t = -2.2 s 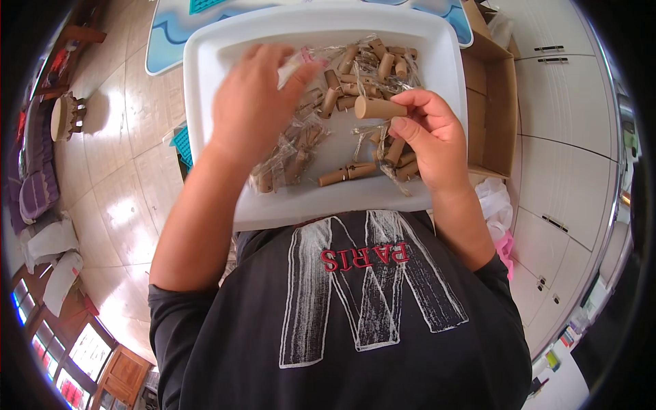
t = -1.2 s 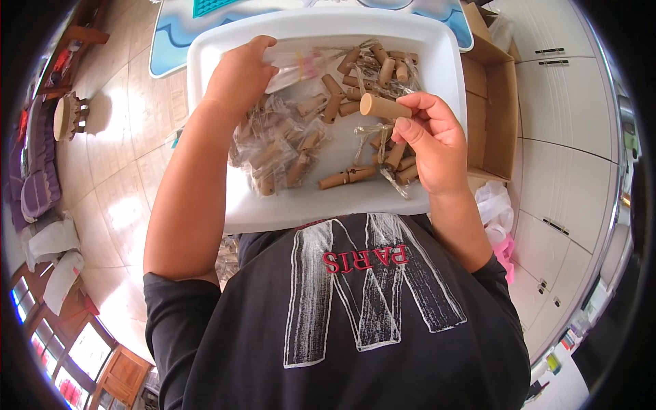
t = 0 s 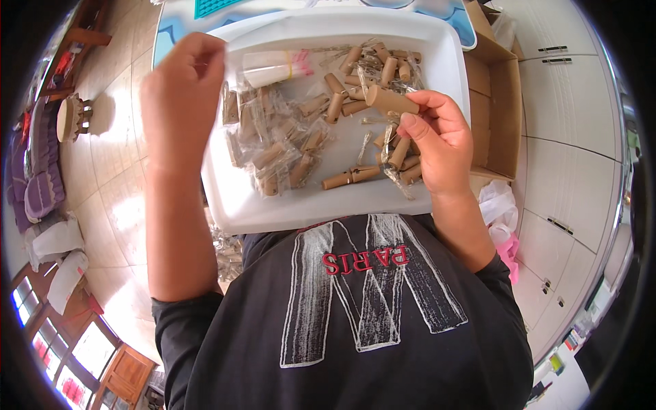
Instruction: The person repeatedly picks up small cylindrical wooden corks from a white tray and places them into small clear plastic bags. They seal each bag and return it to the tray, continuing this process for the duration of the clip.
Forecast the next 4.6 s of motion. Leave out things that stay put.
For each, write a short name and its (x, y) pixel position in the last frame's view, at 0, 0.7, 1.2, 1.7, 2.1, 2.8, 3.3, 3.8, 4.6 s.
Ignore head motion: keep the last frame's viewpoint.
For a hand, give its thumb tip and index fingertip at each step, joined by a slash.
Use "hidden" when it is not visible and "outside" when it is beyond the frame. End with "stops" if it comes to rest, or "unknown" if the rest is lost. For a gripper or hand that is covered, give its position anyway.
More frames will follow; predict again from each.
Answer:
wooden cork with twine: (392, 100) (392, 99) (374, 119) (379, 107) (369, 116) (400, 97) (381, 101) (405, 102) (373, 131)
small clear plastic bag: (234, 77) (333, 121) (355, 130) (350, 134) (347, 141) (342, 122) (347, 127) (343, 119) (357, 132)
left hand: (222, 56)/(222, 52) (316, 120)/(309, 120) (343, 145)/(342, 119) (339, 126)/(339, 112) (339, 122)/(341, 109) (333, 119)/(330, 126) (341, 124)/(340, 132) (337, 124)/(337, 129) (351, 143)/(348, 126)
right hand: (403, 117)/(409, 97) (402, 117)/(412, 99) (391, 130)/(392, 110) (397, 123)/(401, 102) (394, 127)/(390, 101) (410, 117)/(420, 98) (401, 115)/(404, 92) (414, 123)/(425, 105) (392, 137)/(389, 119)

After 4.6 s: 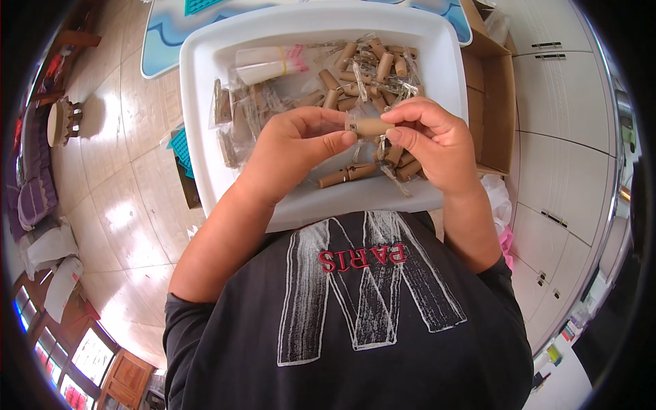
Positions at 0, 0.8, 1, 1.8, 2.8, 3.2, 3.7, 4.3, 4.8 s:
wooden cork with twine: (372, 127) (350, 129) (351, 133) (333, 145) (340, 161) (342, 158) (345, 156) (348, 152) (339, 148)
small clear plastic bag: (355, 128) (348, 144) (347, 145) (340, 142) (351, 160) (355, 163) (359, 163) (348, 147) (341, 143)
left hand: (349, 139)/(345, 122) (342, 122)/(352, 122) (343, 121)/(354, 122) (324, 103)/(347, 108) (354, 154)/(356, 112) (355, 162)/(358, 115) (357, 161)/(357, 116) (342, 117)/(353, 112) (337, 113)/(345, 109)
right hand: (391, 133)/(388, 115) (380, 116)/(381, 100) (381, 120)/(380, 103) (375, 127)/(374, 123) (375, 136)/(374, 133) (375, 136)/(377, 136) (367, 126)/(374, 126) (369, 132)/(373, 127) (358, 116)/(363, 106)

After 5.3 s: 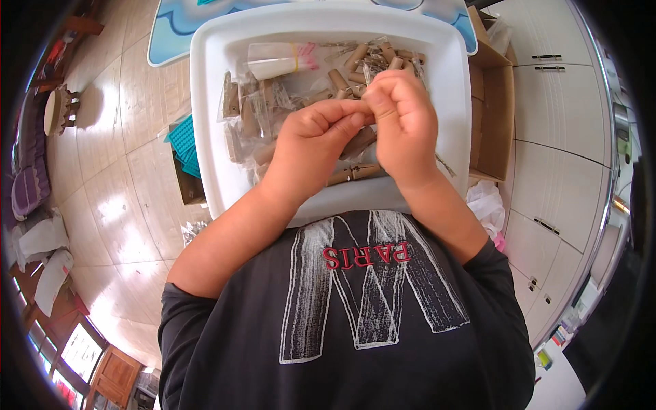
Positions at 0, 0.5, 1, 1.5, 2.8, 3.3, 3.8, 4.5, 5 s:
wooden cork with twine: (360, 141) (351, 141) (354, 143) (351, 145) hidden (333, 158) stops
small clear plastic bag: (360, 139) (353, 137) (356, 140) (357, 142) hidden (333, 158) stops
wooden cork with twine: (338, 177) (338, 177) (338, 177) (338, 177) hidden (351, 105) (351, 98) (362, 108) (388, 111)
left hand: (357, 117)/(368, 109) (337, 108)/(347, 103) (334, 109)/(345, 105) (345, 125)/(345, 122) (346, 176)/(341, 156) (329, 89)/(335, 92) (328, 83)/(331, 98) (353, 99)/(347, 112) (284, 55)/(281, 62)
right hand: (384, 82)/(386, 86) (390, 104)/(383, 106) (382, 114)/(374, 111) (378, 100)/(367, 105) (443, 86)/(428, 81) (396, 118)/(387, 113) (389, 113)/(381, 116) (377, 116)/(375, 101) (405, 103)/(393, 100)

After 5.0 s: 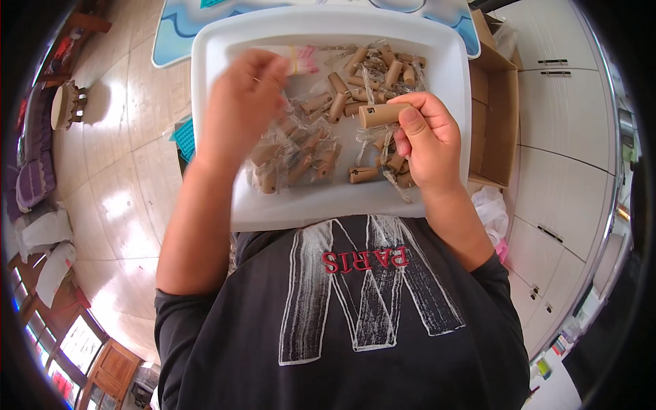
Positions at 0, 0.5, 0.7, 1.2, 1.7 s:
wooden cork with twine: (383, 115) (421, 100) (422, 98) (445, 100) (455, 381)
small clear plastic bag: hidden hidden (261, 58) (251, 71) (274, 84)
left hand: (282, 58)/(280, 65) (272, 52)/(252, 58) (255, 56)/(248, 50) (241, 53)/(238, 49) (271, 58)/(268, 62)
right hand: (401, 107)/(389, 104) (435, 99)/(409, 83) (432, 102)/(409, 83) (440, 112)/(427, 95) (472, 362)/(435, 389)

